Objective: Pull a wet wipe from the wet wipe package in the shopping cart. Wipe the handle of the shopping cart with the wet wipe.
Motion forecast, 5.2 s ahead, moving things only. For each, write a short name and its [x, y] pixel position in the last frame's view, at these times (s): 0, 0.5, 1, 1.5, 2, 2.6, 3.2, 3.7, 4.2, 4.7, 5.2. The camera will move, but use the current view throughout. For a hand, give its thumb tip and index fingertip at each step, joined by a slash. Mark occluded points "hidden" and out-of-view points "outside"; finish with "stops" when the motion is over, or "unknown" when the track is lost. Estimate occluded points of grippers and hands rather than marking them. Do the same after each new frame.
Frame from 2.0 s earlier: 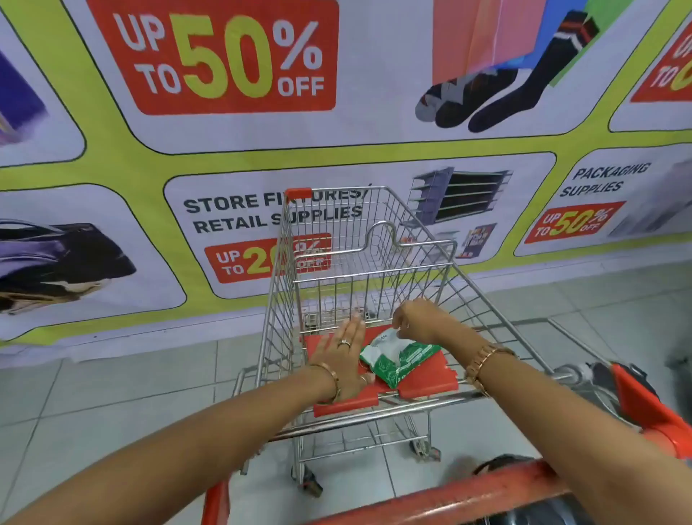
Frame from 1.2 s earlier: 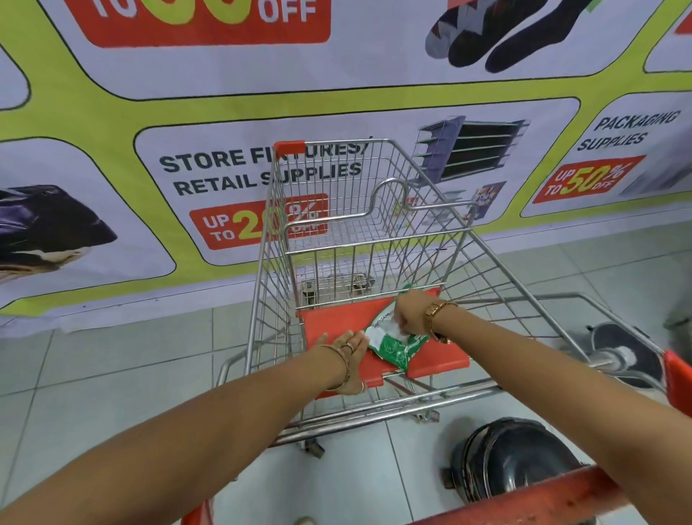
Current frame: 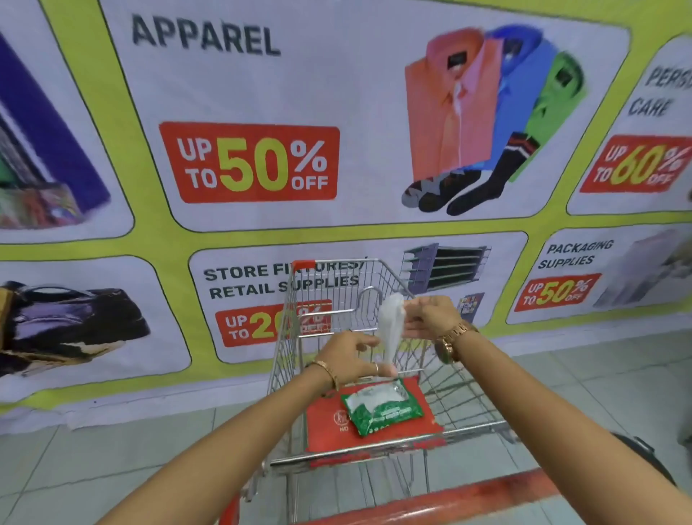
white wet wipe: [390, 325] [386, 322] [393, 324] [392, 382] [409, 499] [382, 515] [458, 509] [454, 515] [440, 517] [473, 519] [527, 490]
left hand: [397, 375]/[381, 340] [362, 331]/[362, 327] [349, 333]/[351, 325] [294, 363]/[309, 350] [301, 522]/[324, 509] [287, 463]/[293, 443] [299, 455]/[274, 417] [295, 458]/[270, 418] [291, 455]/[268, 413] [294, 454]/[270, 413] [284, 451]/[259, 408]
right hand: [404, 313]/[404, 315] [416, 293]/[410, 311] [436, 307]/[428, 313] [435, 381]/[432, 381] [464, 464]/[457, 457] [415, 452]/[411, 442] [360, 503]/[369, 516] [356, 510]/[362, 513] [359, 493]/[361, 501] [383, 495]/[386, 499] [454, 472]/[452, 472]

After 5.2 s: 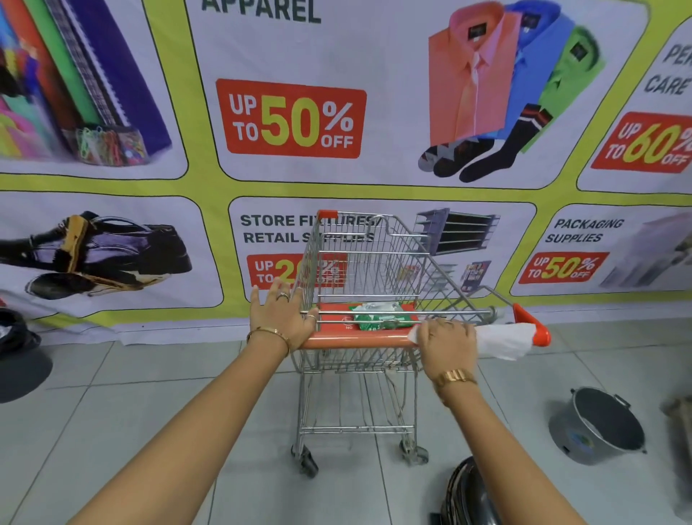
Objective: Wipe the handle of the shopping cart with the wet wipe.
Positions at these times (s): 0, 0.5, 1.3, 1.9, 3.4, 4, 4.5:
white wet wipe: [479, 340] [481, 341] [479, 343] [521, 344] [522, 344] [531, 346] [533, 345]
left hand: [312, 304]/[295, 281] [353, 311]/[337, 286] [354, 312]/[337, 291] [356, 313]/[337, 293] [386, 311]/[369, 289] stops
right hand: [430, 328]/[429, 334] [425, 325]/[423, 336] [433, 325]/[428, 337] [470, 333]/[464, 334] [468, 332]/[462, 330] [481, 330]/[474, 330] [479, 333]/[476, 332]

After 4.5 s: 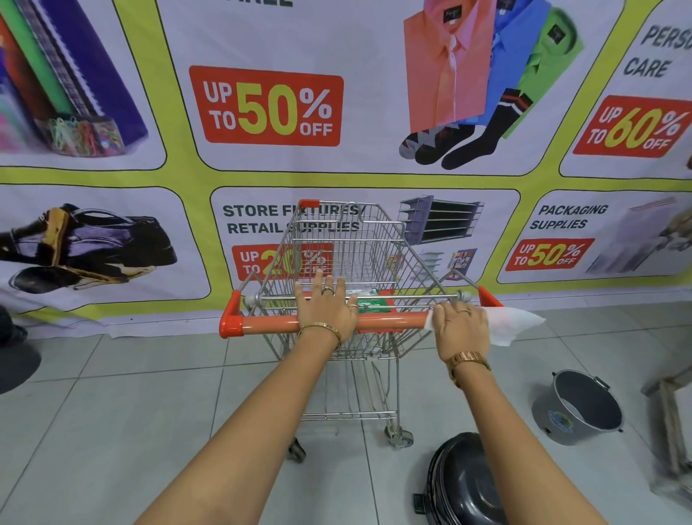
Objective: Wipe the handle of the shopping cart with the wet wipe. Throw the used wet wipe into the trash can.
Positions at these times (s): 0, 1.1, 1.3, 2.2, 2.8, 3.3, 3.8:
white wet wipe: [491, 324] [420, 324] [412, 316] [627, 432] [570, 412] [521, 454] [513, 462]
left hand: [352, 294]/[338, 274] [341, 278]/[329, 274] [349, 261]/[356, 270] [595, 414]/[583, 403] [539, 388]/[522, 382] [501, 433]/[488, 426] [509, 429]/[495, 404]
right hand: [440, 313]/[439, 313] [375, 305]/[362, 312] [433, 289]/[408, 286] outside/[685, 438] [630, 432]/[625, 431] [551, 472]/[554, 469] [544, 464]/[547, 472]

